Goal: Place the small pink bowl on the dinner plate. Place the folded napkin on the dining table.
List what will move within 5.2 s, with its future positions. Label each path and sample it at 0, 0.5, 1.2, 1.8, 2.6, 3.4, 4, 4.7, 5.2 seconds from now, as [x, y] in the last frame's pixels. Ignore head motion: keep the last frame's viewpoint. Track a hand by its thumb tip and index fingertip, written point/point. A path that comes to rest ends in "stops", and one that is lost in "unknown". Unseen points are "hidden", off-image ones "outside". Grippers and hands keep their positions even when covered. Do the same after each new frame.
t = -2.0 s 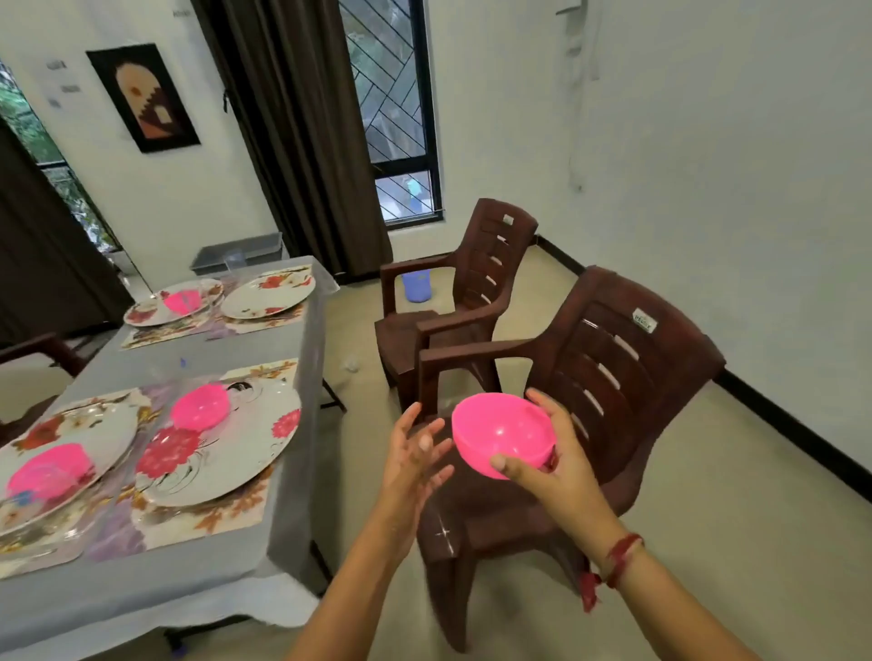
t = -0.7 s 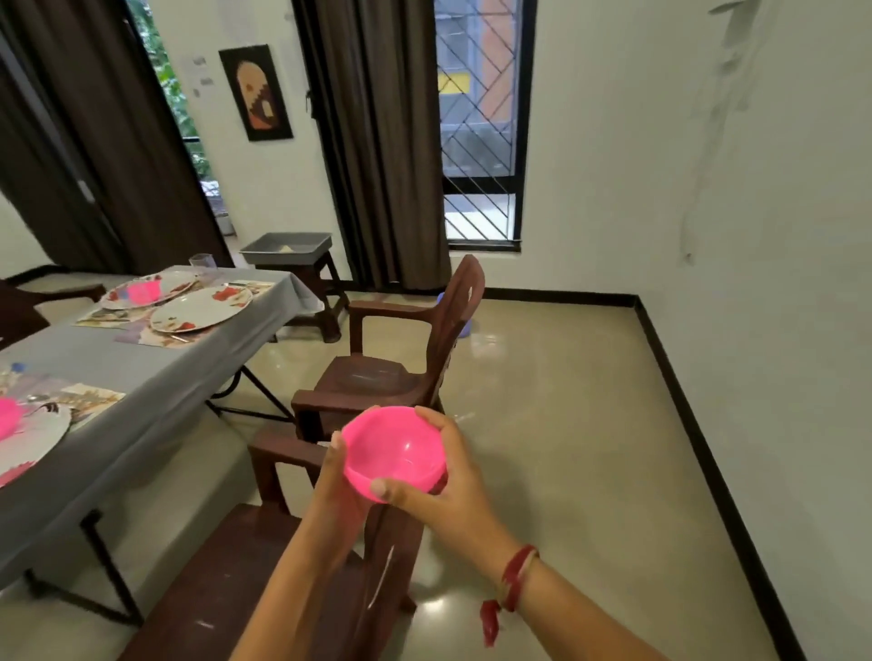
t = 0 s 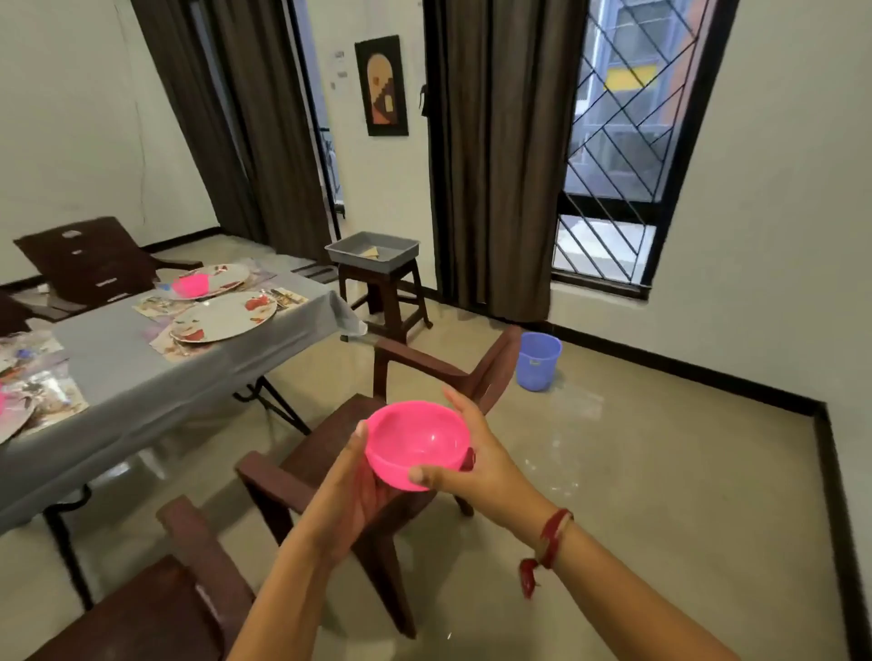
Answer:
small pink bowl: [417, 443] [477, 304] [441, 243] [353, 242] [245, 284] [234, 277] [250, 248] hidden hidden
left hand: [380, 431]/[409, 422] [445, 293]/[454, 303] [459, 237]/[421, 250] [370, 247]/[336, 246] [262, 289]/[225, 289] [248, 290]/[215, 298] [282, 252]/[261, 259] [364, 227]/[354, 225] [366, 224]/[358, 225]
right hand: [400, 480]/[439, 388] [481, 311]/[476, 271] [448, 255]/[427, 236] [365, 248]/[335, 239] [257, 290]/[230, 277] [257, 282]/[236, 273] [287, 243]/[278, 241] [366, 214]/[363, 211] [378, 218]/[375, 217]

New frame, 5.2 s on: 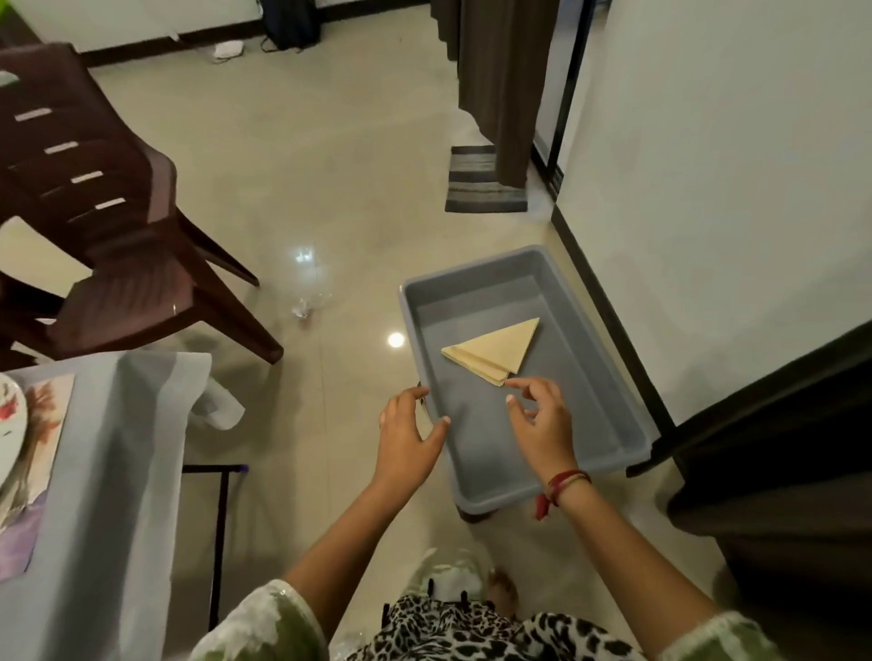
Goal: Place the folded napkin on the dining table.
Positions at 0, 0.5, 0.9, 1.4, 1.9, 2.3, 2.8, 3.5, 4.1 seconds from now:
folded beige napkin stack: [495, 350] [495, 350] [495, 350] [484, 356] [486, 354] [492, 363] [484, 367] [383, 348] [51, 563]
left hand: [445, 416]/[425, 388] [400, 344]/[387, 322] [402, 380]/[391, 359] [414, 371]/[403, 353] [418, 368]/[408, 351] [427, 369]/[415, 351] [401, 373]/[392, 358] [376, 319]/[377, 318] [26, 560]/[59, 549]
right hand: [510, 395]/[506, 383] [470, 338]/[465, 324] [490, 345]/[482, 337] [492, 335]/[480, 326] [492, 350]/[493, 346] [496, 366]/[493, 359] [488, 360]/[481, 343] [371, 342]/[379, 330] [80, 593]/[56, 528]

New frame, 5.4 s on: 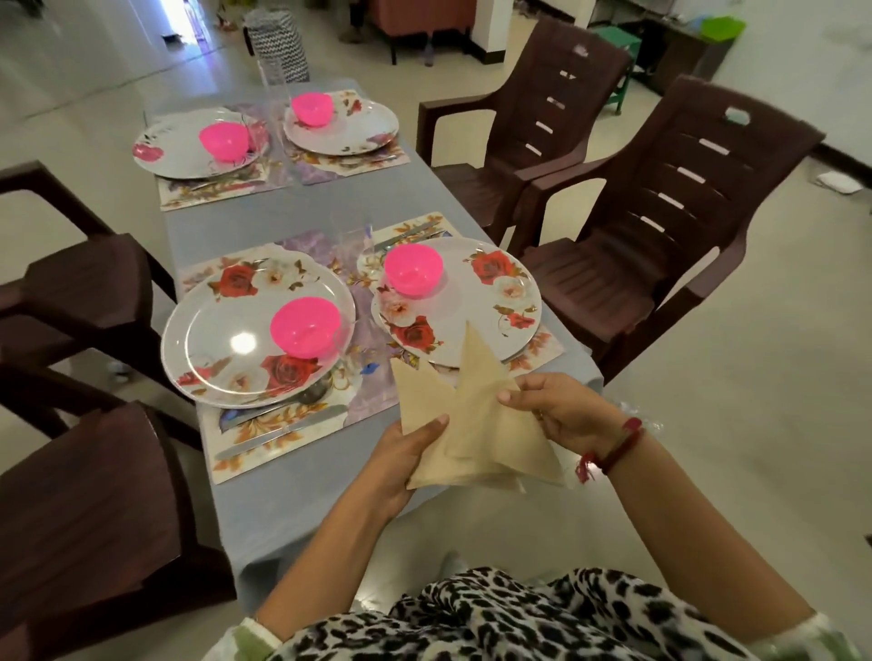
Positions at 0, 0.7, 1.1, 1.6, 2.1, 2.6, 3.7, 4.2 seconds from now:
folded beige napkin stack: [436, 433] [576, 301] [534, 262] [470, 247] [440, 234] [428, 218] [438, 227] [469, 224]
folded beige napkin: [497, 416] [637, 287] [573, 235] [456, 220] [398, 207] [325, 194] [357, 212] [357, 212]
left hand: [448, 421]/[453, 413] [583, 285]/[565, 290] [532, 246]/[515, 255] [463, 239]/[446, 248] [436, 227]/[421, 239] [422, 215]/[412, 218] [437, 212]/[417, 239] [466, 221]/[449, 233]
right hand: [496, 397]/[488, 401] [670, 266]/[660, 265] [603, 206]/[590, 206] [471, 190]/[466, 184] [409, 181]/[399, 174] [370, 180]/[361, 184] [392, 169]/[383, 169] [471, 208]/[472, 190]

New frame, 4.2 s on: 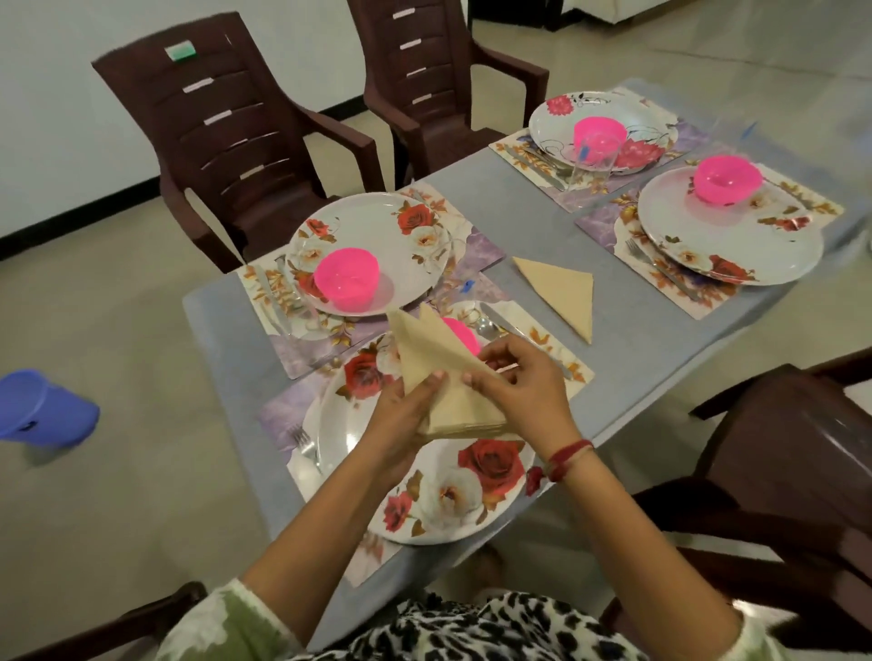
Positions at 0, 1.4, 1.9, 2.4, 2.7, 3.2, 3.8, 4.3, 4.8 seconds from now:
folded beige napkin stack: [439, 377] outside hidden hidden hidden hidden outside outside outside
left hand: [443, 373]/[446, 364] outside unknown

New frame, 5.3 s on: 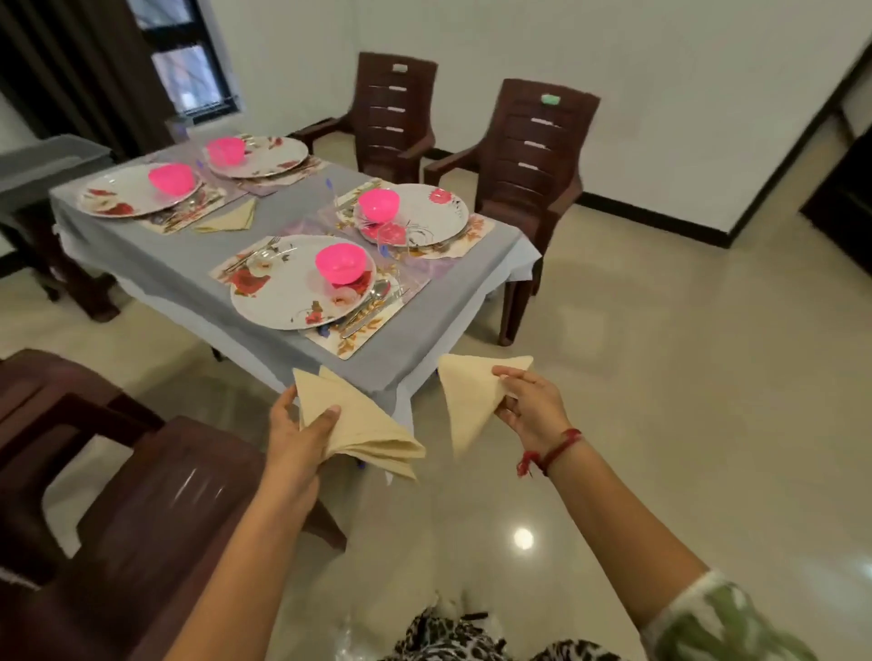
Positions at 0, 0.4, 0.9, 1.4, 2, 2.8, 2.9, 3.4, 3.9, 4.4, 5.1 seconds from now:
folded beige napkin stack: [352, 423] [350, 347] [363, 317] [387, 313] [439, 256] [549, 156] [540, 150] [487, 141] [436, 155] [412, 158] [367, 157]
folded beige napkin: [474, 391] [415, 294] [416, 305] [426, 304] [433, 295] stops
folded beige napkin: hidden hidden hidden hidden hidden [553, 132] [551, 122] [501, 111] [428, 125] [382, 118] [312, 172]
left hand: [338, 405]/[300, 384] [334, 332]/[297, 324] [350, 303]/[315, 300] [374, 300]/[343, 297] [434, 242]/[404, 232] [546, 149]/[542, 148] [536, 142]/[531, 145] [482, 133]/[476, 138] [429, 156]/[429, 151] [406, 161]/[405, 154] [362, 157]/[357, 157]
right hand: [500, 383]/[491, 373] [435, 300]/[429, 286] [437, 312]/[429, 302] [440, 300]/[442, 292] [462, 230]/[459, 233] [556, 137]/[553, 133] [552, 125]/[550, 121] [499, 114]/[489, 100] [428, 122]/[415, 120] [375, 106]/[366, 105] [307, 162]/[298, 170]

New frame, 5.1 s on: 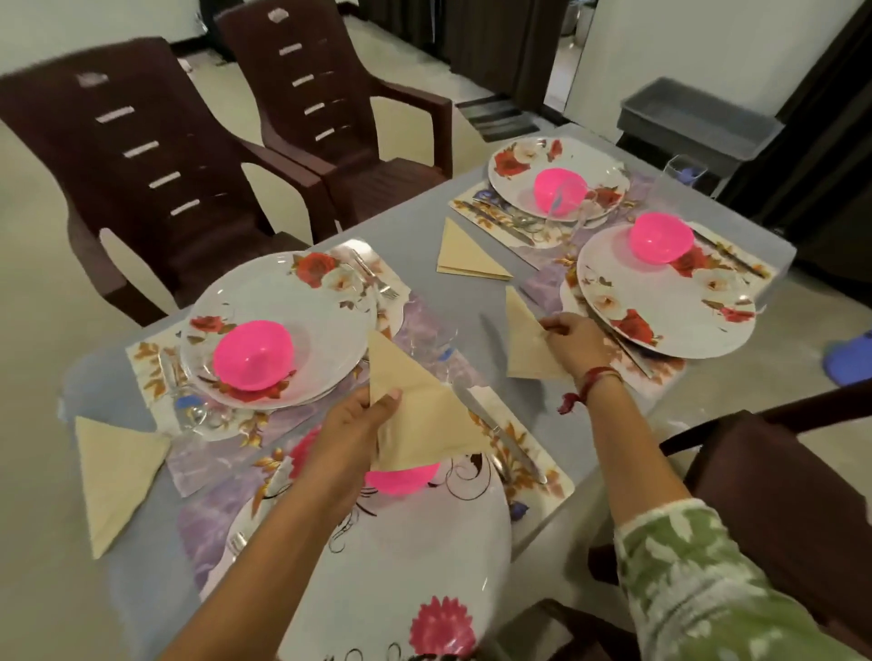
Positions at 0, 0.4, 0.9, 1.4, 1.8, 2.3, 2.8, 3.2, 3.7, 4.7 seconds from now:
folded beige napkin stack: [417, 412] [441, 398] [463, 405] [421, 472] outside outside hidden hidden hidden outside
left hand: [396, 394]/[411, 389] [422, 382]/[434, 375] [444, 385]/[456, 380] [393, 449]/[413, 442] outside outside unknown
right hand: [555, 336]/[538, 323] [543, 345]/[533, 338] [543, 337]/[548, 324] [474, 415]/[473, 416] outside outside unknown

